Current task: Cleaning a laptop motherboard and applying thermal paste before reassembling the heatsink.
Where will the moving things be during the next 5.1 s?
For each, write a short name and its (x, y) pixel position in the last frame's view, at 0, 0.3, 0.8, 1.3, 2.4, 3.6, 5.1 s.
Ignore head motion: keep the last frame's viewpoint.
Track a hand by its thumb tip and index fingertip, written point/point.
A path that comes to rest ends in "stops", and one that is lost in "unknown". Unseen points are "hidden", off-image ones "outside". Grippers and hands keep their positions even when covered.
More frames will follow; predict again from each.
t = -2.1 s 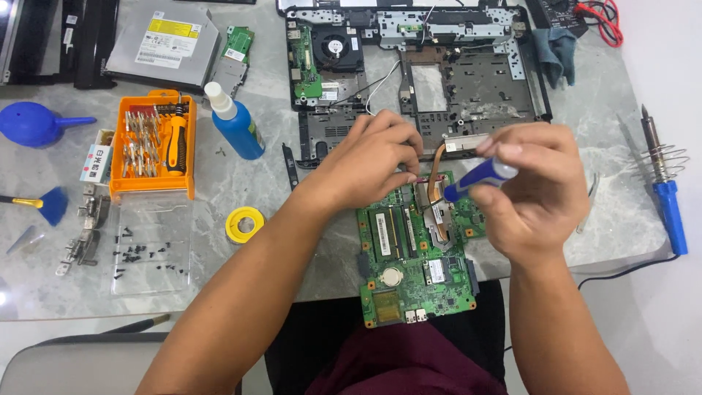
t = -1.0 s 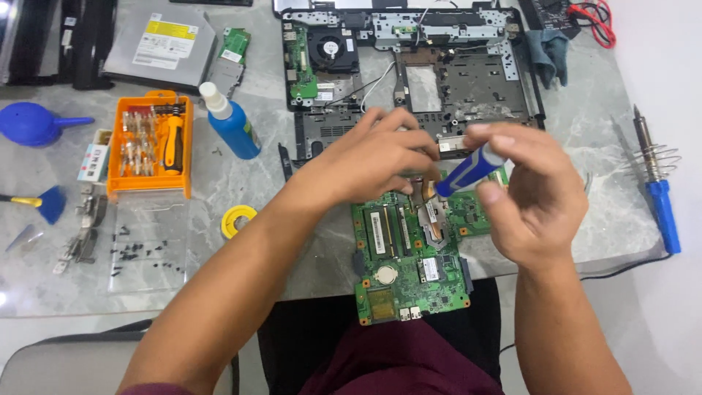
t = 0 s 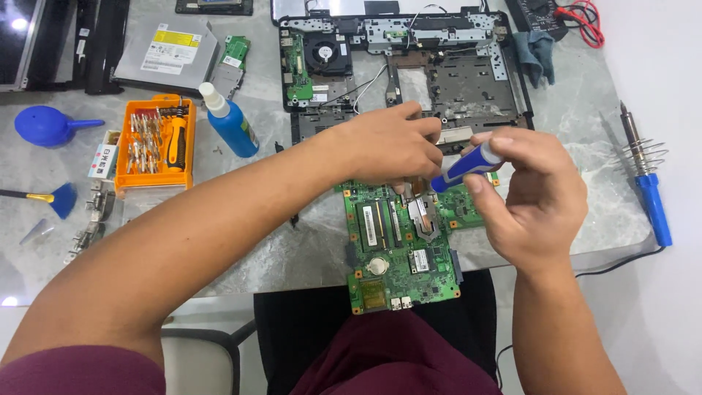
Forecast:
blue-handled screwdriver: (455, 172) (474, 176) (491, 209) (482, 209) (487, 221) (494, 226) (497, 240)
left hand: (403, 198)/(424, 182) (403, 199)/(435, 190) (400, 195)/(439, 184) (415, 182)/(442, 165) (418, 263)/(412, 240) (363, 212)/(349, 169) (403, 261)/(408, 221)
right hand: (473, 173)/(499, 145) (502, 176)/(537, 151) (511, 207)/(539, 181) (502, 212)/(518, 184) (504, 217)/(519, 179) (519, 222)/(541, 198) (500, 242)/(556, 219)

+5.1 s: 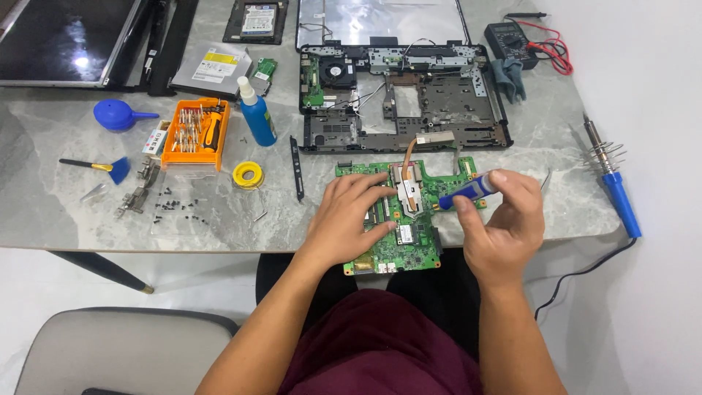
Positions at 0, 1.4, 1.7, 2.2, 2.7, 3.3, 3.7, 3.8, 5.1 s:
blue-handled screwdriver: (460, 195) (458, 200) (467, 197) (546, 178) (515, 182) (508, 183) (498, 186) (473, 190) (447, 181)
left hand: (390, 230)/(395, 195) (389, 228)/(394, 195) (391, 227)/(396, 198) (398, 225)/(410, 212) (411, 211)/(406, 208) (409, 210)/(405, 211) (407, 220)/(416, 206) (408, 220)/(416, 212) (405, 223)/(423, 212)
right hand: (462, 196)/(502, 173) (466, 208)/(504, 182) (483, 205)/(518, 176) (554, 190)/(586, 194) (545, 192)/(551, 187) (514, 201)/(524, 198) (516, 181)/(557, 159) (486, 189)/(523, 159) (463, 162)/(465, 145)

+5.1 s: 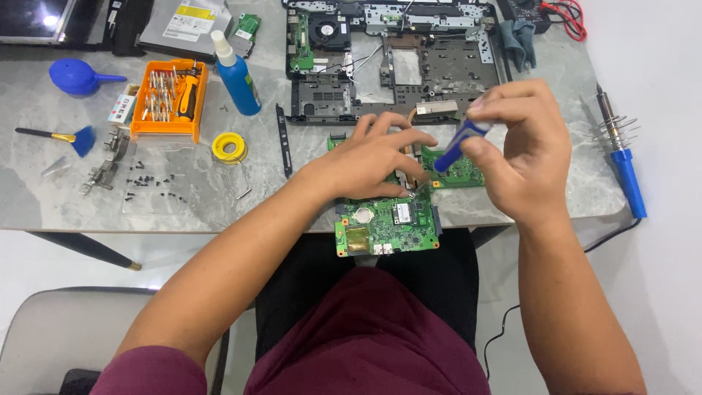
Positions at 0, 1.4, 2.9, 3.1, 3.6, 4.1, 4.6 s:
blue-handled screwdriver: (452, 154) (450, 143) (452, 151) (453, 149) (450, 156) (456, 148) (470, 161)
right hand: (473, 131)/(476, 111) (463, 134)/(473, 92) (460, 153)/(472, 113) (461, 146)/(477, 113) (453, 156)/(471, 113) (458, 147)/(476, 102) (476, 163)/(503, 120)

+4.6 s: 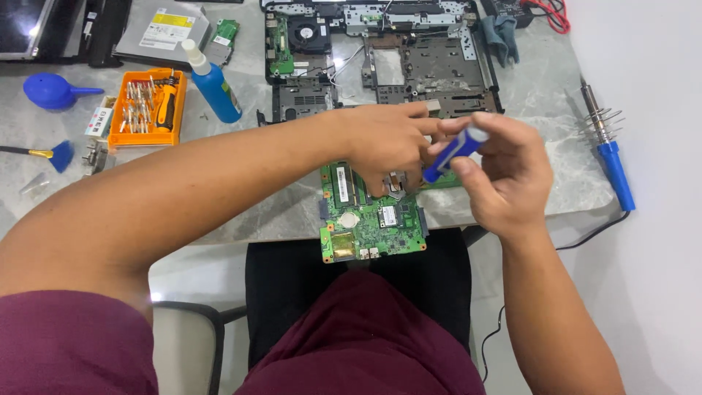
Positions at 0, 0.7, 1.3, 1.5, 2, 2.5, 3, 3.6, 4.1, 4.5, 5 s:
blue-handled screwdriver: (445, 160) (479, 158) (498, 132) (448, 122) (473, 121) (497, 139) (492, 140) (477, 139) (488, 143) (525, 143) (541, 163)
heatsink with copper heat pipe: (394, 181) (394, 181) (394, 181) (394, 181) (382, 151) (387, 151) (382, 152) (382, 151) (380, 151) (386, 139) (391, 94)
left hand: (379, 196)/(404, 191) (378, 191)/(399, 190) (362, 163)/(375, 151) (364, 164)/(379, 155) (370, 161)/(400, 151) (374, 156)/(399, 152) (364, 160)/(399, 153) (366, 155)/(397, 153) (356, 162)/(396, 149) (361, 147)/(395, 130) (382, 127)/(403, 85)
right hand: (451, 163)/(475, 118) (497, 155)/(537, 133) (524, 113)/(569, 103) (459, 109)/(497, 88) (487, 106)/(527, 90) (517, 127)/(565, 111) (515, 129)/(560, 114) (493, 131)/(539, 112) (511, 133)/(558, 118) (562, 132)/(605, 127) (547, 177)/(569, 191)

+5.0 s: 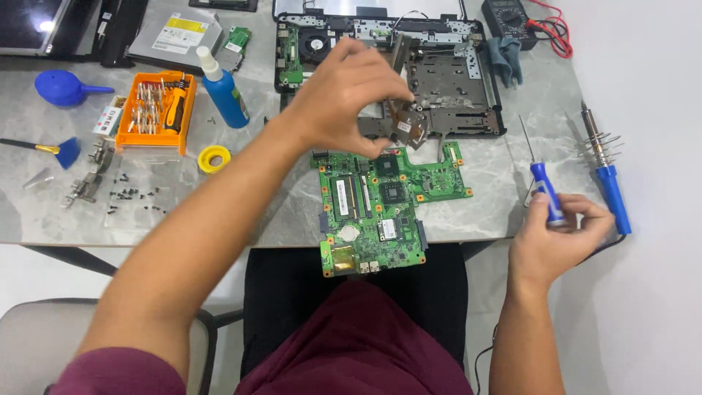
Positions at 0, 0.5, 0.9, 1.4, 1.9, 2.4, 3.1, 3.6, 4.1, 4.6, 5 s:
blue-handled screwdriver: (542, 182) (516, 172) (510, 155) stops
heatsink with copper heat pipe: (399, 108) (383, 80) (368, 56) (361, 76) (373, 53) (368, 58) (382, 70) (379, 56) (374, 63) (350, 48) (349, 55)
left hand: (388, 139)/(411, 100) (372, 128)/(384, 78) (355, 115)/(368, 63) (350, 109)/(374, 68) (349, 91)/(350, 53) (350, 85)/(354, 75) (354, 92)/(361, 84) (344, 83)/(352, 64) (356, 90)/(360, 81) (349, 84)/(340, 81) (350, 87)/(342, 84)
right hand: (548, 196)/(569, 211) (507, 184)/(518, 182) (436, 108)/(439, 98) (374, 88)/(373, 66) (392, 76)/(400, 59) (388, 79)/(396, 62) (429, 56)/(460, 8) (431, 32)/(443, 24) (421, 42)/(439, 23) (480, 90)/(495, 66) (506, 205)/(526, 185)

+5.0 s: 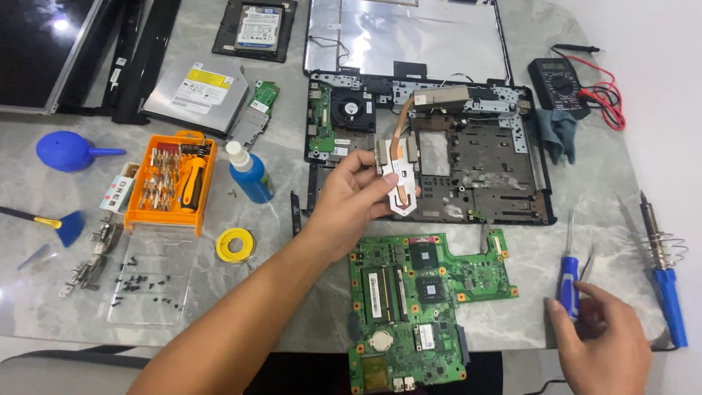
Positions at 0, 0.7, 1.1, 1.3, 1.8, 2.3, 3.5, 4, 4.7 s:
blue-handled screwdriver: (568, 274) (544, 224) (520, 223) (513, 220) (500, 221) (497, 222) (502, 226) (527, 248) (440, 195)
left hand: (394, 177)/(384, 170) (394, 178)/(388, 165) (395, 178)/(389, 164) (394, 178)/(389, 164) (395, 179)/(385, 163) (397, 184)/(384, 162) (403, 181)/(391, 164) (399, 181)/(390, 164) (408, 199)/(387, 180)
right hand: (554, 305)/(578, 284) (588, 251)/(615, 241) (559, 244)/(587, 228) (551, 238)/(571, 227) (530, 232)/(555, 224) (533, 235)/(556, 224) (535, 239)/(554, 227) (564, 235)/(568, 206) (419, 178)/(422, 175)

